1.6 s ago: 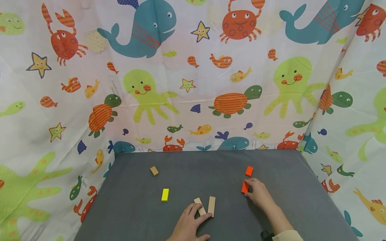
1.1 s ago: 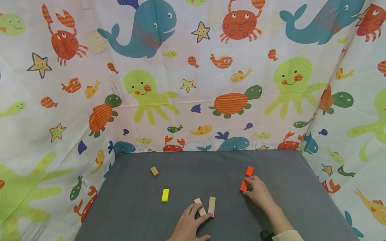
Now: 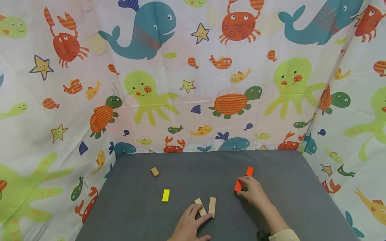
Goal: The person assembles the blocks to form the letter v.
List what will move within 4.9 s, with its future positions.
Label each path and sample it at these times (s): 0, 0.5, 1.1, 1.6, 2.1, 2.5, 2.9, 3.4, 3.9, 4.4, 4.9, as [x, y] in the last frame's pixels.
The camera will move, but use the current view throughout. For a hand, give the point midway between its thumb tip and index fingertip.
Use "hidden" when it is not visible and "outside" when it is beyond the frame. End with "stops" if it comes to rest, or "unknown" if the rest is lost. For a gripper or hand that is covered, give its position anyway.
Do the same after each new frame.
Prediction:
red rectangular block: [238, 186] [235, 185] [231, 185] [228, 184] [224, 184] [220, 184] [218, 185] [216, 186] [214, 187] [213, 189] [213, 190]
right hand: [238, 186] [235, 185] [232, 184] [228, 184] [224, 184] [220, 184] [219, 185] [216, 185] [215, 186] [214, 188] [213, 189]

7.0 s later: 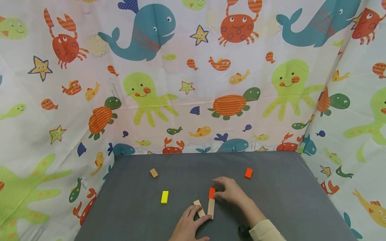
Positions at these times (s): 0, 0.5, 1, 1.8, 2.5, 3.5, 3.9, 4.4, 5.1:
right hand: [215, 187] [217, 185] [219, 184] [222, 181] [227, 179] [234, 177] [238, 177] [243, 177] [247, 176]

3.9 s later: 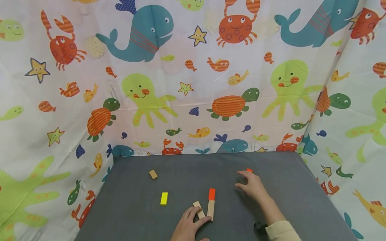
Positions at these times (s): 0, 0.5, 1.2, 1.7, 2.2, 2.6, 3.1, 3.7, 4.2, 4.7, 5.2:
red rectangular block: [249, 170] [249, 170] [249, 170] [248, 174] [248, 174] [248, 174] [248, 173] [245, 172] [243, 171] [240, 170] [236, 171]
right hand: [237, 177] [242, 177] [247, 177] [247, 175] [248, 174] [249, 174] [249, 173] [246, 172] [244, 171] [240, 169] [236, 170]

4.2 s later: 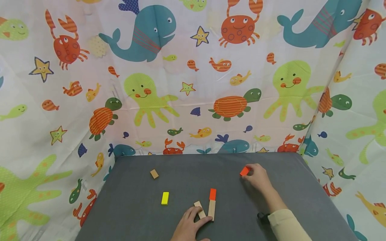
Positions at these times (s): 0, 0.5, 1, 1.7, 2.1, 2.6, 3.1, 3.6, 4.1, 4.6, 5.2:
red rectangular block: [244, 171] [241, 170] [237, 172] [234, 173] [232, 173] [230, 173] [227, 174] [224, 175] [221, 176] [217, 178] [214, 180]
right hand: [245, 171] [241, 170] [238, 171] [235, 172] [233, 171] [231, 172] [228, 173] [225, 174] [221, 175] [218, 177] [215, 179]

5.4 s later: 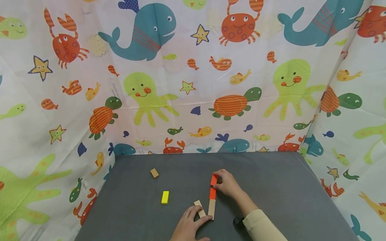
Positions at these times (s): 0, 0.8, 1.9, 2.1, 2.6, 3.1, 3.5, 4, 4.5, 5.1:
right hand: [214, 179] [214, 181] [214, 181] [214, 180] [213, 182] [213, 189] stops

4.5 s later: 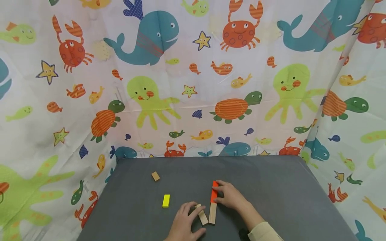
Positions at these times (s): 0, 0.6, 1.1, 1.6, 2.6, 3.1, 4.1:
left hand: [208, 215] [197, 209] [191, 208] [185, 202] [169, 198] [172, 199] [175, 199]

